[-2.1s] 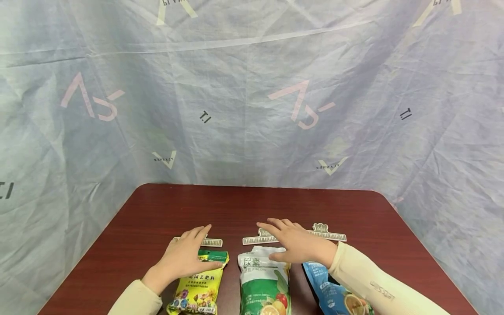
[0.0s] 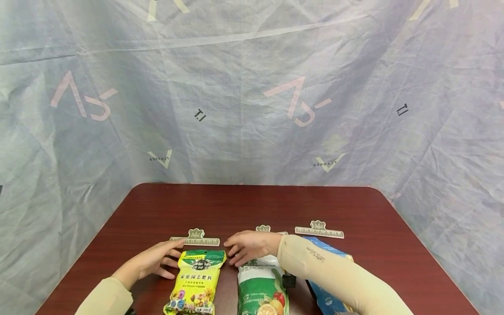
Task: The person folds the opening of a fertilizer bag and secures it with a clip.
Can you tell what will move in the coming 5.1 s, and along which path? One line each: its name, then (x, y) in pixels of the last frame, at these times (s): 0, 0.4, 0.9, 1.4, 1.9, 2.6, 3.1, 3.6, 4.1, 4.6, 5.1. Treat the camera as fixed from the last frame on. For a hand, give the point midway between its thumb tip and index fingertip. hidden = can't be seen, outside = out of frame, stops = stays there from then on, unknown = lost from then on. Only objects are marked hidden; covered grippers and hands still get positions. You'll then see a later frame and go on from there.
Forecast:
yellow and green fertilizer bag: (195, 283) (195, 283) (196, 281) (196, 279) (196, 279) (198, 268) (200, 257) (200, 249) stops
left hand: (182, 243) (184, 245) (189, 250) (192, 251) (189, 249) (186, 238) (183, 233) (180, 229) stops
right hand: (226, 244) (223, 242) (224, 242) (221, 248) (221, 253) (220, 241) (219, 233) (218, 227) (218, 227) (217, 227) (209, 243)

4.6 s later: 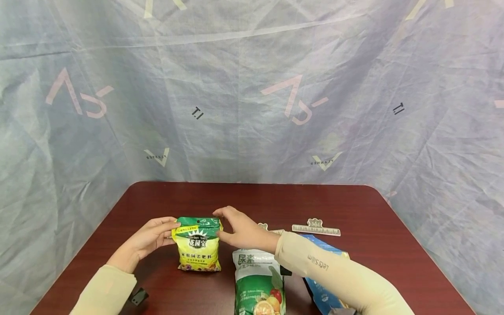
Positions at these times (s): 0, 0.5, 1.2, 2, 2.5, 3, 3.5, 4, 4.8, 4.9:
yellow and green fertilizer bag: (198, 245) (197, 245) (196, 245) (195, 247) (196, 249) (196, 251) stops
left hand: (178, 227) (178, 228) (177, 229) (178, 230) (176, 229) (172, 226) (179, 231) (189, 241) (181, 242) (180, 241)
right hand: (215, 225) (207, 241) (210, 243) stops

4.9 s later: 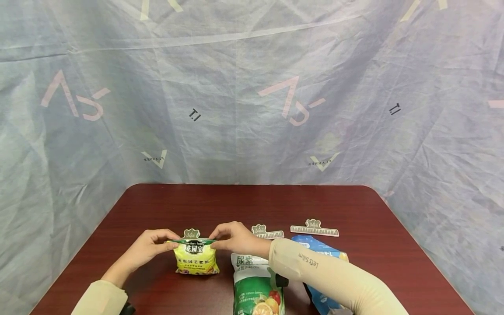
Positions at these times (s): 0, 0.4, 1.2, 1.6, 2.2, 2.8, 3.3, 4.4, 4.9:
yellow and green fertilizer bag: (195, 257) (195, 260) (194, 269) stops
left hand: (178, 244) (177, 246) (174, 252) (175, 252) (177, 248) (179, 248) (183, 239) (192, 222) (194, 225)

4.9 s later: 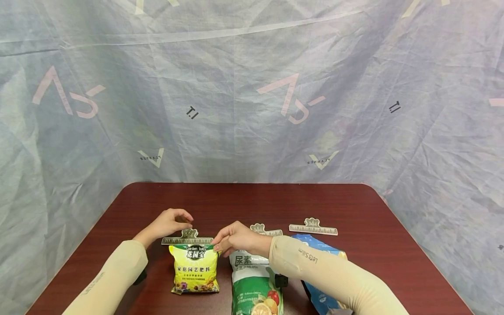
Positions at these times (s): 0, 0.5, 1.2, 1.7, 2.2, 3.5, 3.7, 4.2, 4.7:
left hand: (192, 225) (192, 229) (194, 232) (194, 236) (193, 238) (189, 237) (187, 235) (184, 231) (184, 228)

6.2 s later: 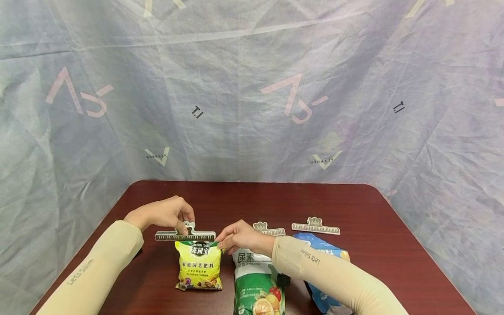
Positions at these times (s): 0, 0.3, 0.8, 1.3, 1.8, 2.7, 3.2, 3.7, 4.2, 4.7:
yellow and green fertilizer bag: (199, 266) (199, 266) (199, 265) (200, 266) (199, 267) (201, 268) (203, 267) (202, 270) (201, 274) (202, 281)
white bag clip: (185, 234) (186, 235) (184, 234) (184, 237) (186, 238) (190, 238) (192, 238) (194, 239) (193, 243) (192, 248)
left hand: (190, 231) (189, 232) (188, 231) (189, 232) (190, 234) (195, 234) (196, 233) (198, 235) (198, 238) (197, 242)
right hand: (217, 246) (217, 246) (217, 245) (218, 244) (220, 241) (226, 237) (230, 234) (230, 236) (225, 245) (223, 251)

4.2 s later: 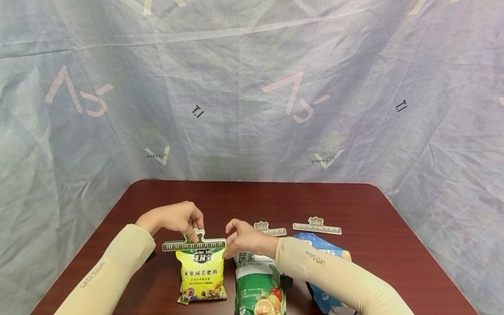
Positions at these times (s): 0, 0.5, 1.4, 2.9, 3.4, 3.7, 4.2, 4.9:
yellow and green fertilizer bag: (202, 275) (203, 281) (205, 274) (212, 253) (212, 254) (209, 260) stops
white bag clip: (194, 243) (192, 248) (191, 242) (197, 231) (194, 231) stops
left hand: (199, 239) (198, 243) (196, 238) (200, 227) (197, 228) stops
right hand: (226, 246) (224, 252) (221, 242) (226, 231) (226, 236) (226, 243) stops

